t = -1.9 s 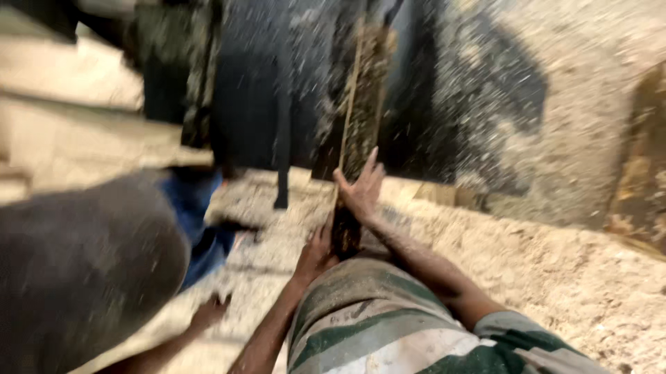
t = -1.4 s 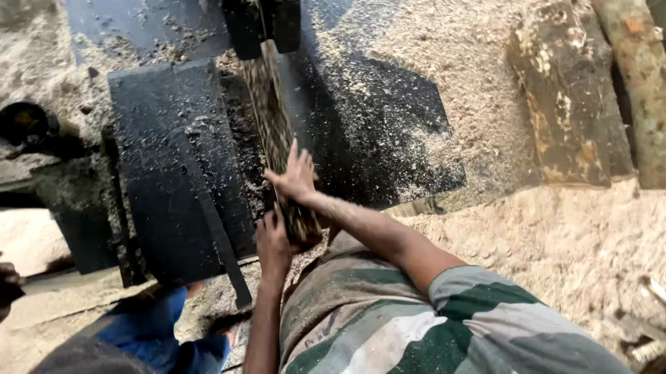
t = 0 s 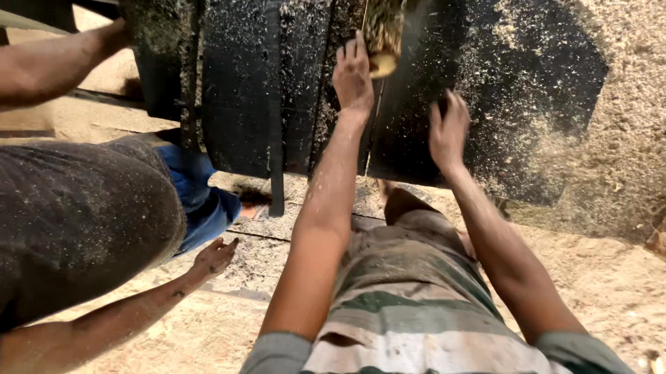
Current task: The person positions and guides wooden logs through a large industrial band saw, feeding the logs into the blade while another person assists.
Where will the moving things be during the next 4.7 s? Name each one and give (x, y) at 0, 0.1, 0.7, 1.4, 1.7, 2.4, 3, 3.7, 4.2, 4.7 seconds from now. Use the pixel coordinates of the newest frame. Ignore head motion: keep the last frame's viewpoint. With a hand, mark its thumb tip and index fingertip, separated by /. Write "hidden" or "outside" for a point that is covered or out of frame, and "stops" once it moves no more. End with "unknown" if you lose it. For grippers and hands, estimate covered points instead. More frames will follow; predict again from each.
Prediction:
thick rough-barked log: outside outside outside outside outside (628, 125) (525, 111) (502, 117) (464, 139) (417, 184)
left hand: (370, 63)/(355, 32) (361, 56)/(346, 32) (323, 278)/(316, 282) (307, 247)/(298, 243) (363, 249)/(354, 236) (575, 215)/(550, 185) (538, 219)/(484, 190) (498, 216)/(484, 210) (409, 199)/(436, 201) (358, 248)/(371, 247)
right hand: (436, 109)/(450, 92) (432, 164)/(451, 137) (499, 189)/(538, 189) outside outside (640, 163)/(631, 184) (543, 190)/(514, 207) (512, 198)/(507, 175) (459, 219)/(488, 194) (408, 277)/(439, 249)

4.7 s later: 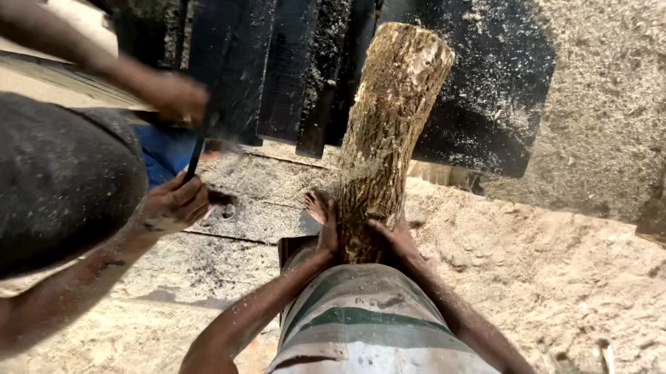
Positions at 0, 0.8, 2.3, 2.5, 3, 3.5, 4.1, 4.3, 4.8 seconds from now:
thick rough-barked log: (383, 140) (393, 81) outside outside outside outside outside outside (585, 93)
left hand: (327, 203)/(340, 210) (338, 152)/(353, 173) (410, 89)/(415, 98) (413, 86)/(419, 95) (426, 31)/(429, 43) outside (368, 168)/(357, 139) (346, 237)/(326, 240) (352, 215)/(345, 205)
right hand: (372, 224)/(403, 206) (382, 166)/(398, 151) (430, 66)/(448, 73) (434, 61)/(456, 62) outside/(467, 5) outside outside (447, 69)/(467, 34) (514, 103)/(558, 76)

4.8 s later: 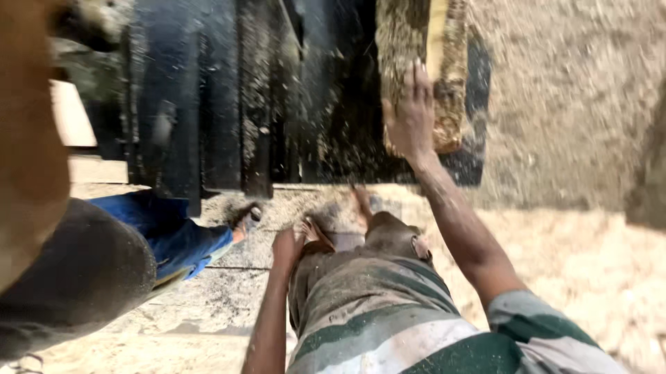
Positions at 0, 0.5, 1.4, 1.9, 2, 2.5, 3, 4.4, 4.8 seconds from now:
thick rough-barked log: (447, 73) (421, 78) stops
half log with orange bark patches: (402, 68) (327, 161) (303, 105) (298, 115) (294, 109) (286, 63) (295, 65) hidden (370, 106)
left hand: (301, 236)/(294, 229) (337, 248)/(335, 237) (316, 173)/(300, 191) (318, 188)/(319, 193) (310, 173)/(314, 178) (281, 118)/(290, 123) (278, 334)/(285, 342) (275, 285)/(273, 287) (284, 263)/(279, 263)
right hand: (387, 101)/(407, 69) (326, 220)/(354, 191) (316, 131)/(328, 112) (323, 186)/(326, 157) (318, 172)/(323, 142) (306, 72)/(305, 45) (323, 161)/(313, 133) (351, 117)/(349, 115) (346, 104)/(386, 70)

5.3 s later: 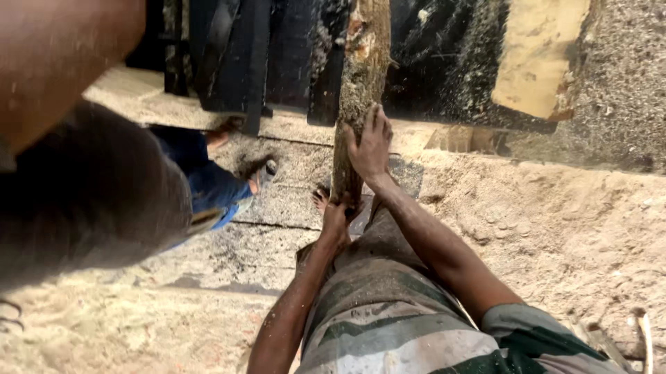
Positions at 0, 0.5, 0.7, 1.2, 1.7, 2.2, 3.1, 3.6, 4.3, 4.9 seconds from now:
thick rough-barked log: (543, 57) (543, 57) (543, 57) (543, 57) (522, 46) (449, 100) (367, 36) outside outside outside
half log with orange bark patches: (361, 99) (356, 58) (350, 54) outside hidden hidden hidden hidden hidden hidden
left hand: (350, 191)/(353, 189) (343, 127)/(346, 146) (333, 126)/(339, 152) (337, 52)/(344, 68) (484, 126)/(465, 99) (399, 173)/(400, 165) (369, 150)/(324, 118) (376, 89)/(330, 57) (338, 91)/(324, 53) outside
right hand: (346, 126)/(380, 102) (361, 62)/(384, 36) (402, 134)/(408, 114) (580, 106)/(578, 103) (547, 27)/(530, 27) (417, 136)/(475, 123) (358, 113)/(401, 93) (365, 38)/(411, 31) (378, 36)/(403, 25) outside

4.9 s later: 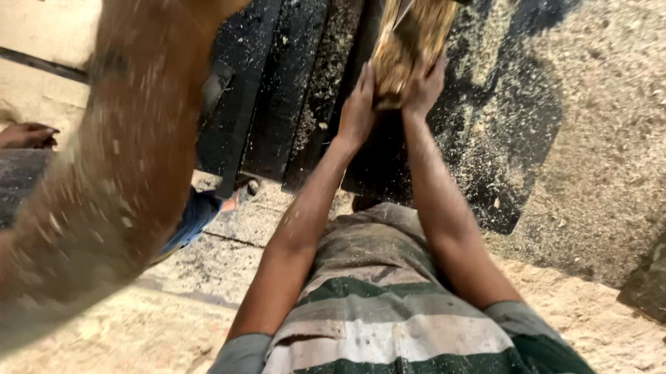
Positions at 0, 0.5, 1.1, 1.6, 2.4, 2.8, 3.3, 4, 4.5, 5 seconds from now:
thick rough-barked log: (411, 50) (470, 17) (435, 58) (426, 165) (406, 152) (402, 140) (396, 154) (344, 156) (358, 106) (360, 73)
long black spacer strip: (325, 96) (325, 96) (325, 96) (294, 166) (228, 171) stops
left hand: (360, 102)/(363, 64) (338, 235)/(341, 226) (277, 225)/(277, 221) (284, 242)/(272, 244) (285, 194)/(253, 212) (338, 118)/(314, 76) (301, 245)/(278, 227) (290, 213)/(312, 218) (341, 229)/(306, 171) (360, 146)/(323, 82)
right hand: (423, 56)/(444, 48) outside (417, 196)/(446, 178) (391, 193)/(455, 174) (374, 188)/(432, 175) (365, 188)/(427, 161) (366, 182)/(425, 160) (299, 211)/(350, 187) (315, 172)/(370, 154) (335, 87)/(387, 77)

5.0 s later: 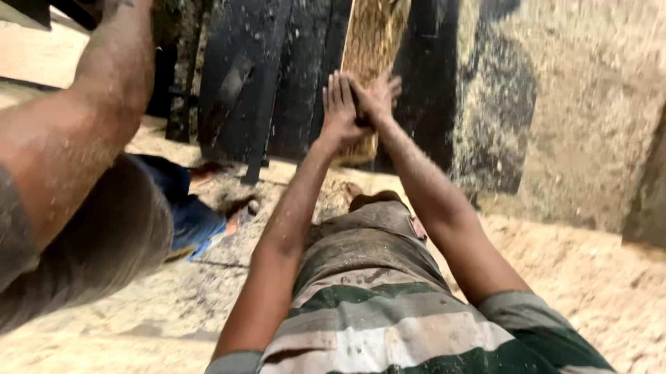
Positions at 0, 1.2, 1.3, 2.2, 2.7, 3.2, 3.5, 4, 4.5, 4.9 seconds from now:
thick rough-barked log: (369, 68) (372, 17) (375, 19) hidden hidden hidden (579, 203) (579, 203) (487, 156) (389, 210)
long black spacer strip: (328, 68) (328, 68) (328, 68) (328, 68) (336, 113) (367, 131) (360, 163) (356, 168) stops
left hand: (379, 130)/(340, 75) (337, 66)/(343, 34) (338, 56)/(342, 25) (312, 262)/(305, 257) (287, 193)/(304, 196) (304, 190)/(314, 194) (317, 216)/(323, 219) (306, 290)/(310, 290) (362, 239)/(357, 236) (342, 241)/(346, 246)
right hand: (349, 82)/(394, 69) (402, 83)/(405, 68) (411, 120)/(417, 102) (576, 161)/(605, 166) (342, 159)/(360, 134) (344, 177)/(362, 155) (335, 165)/(358, 148) (441, 195)/(460, 179) (435, 173)/(482, 149) (348, 252)/(373, 214)

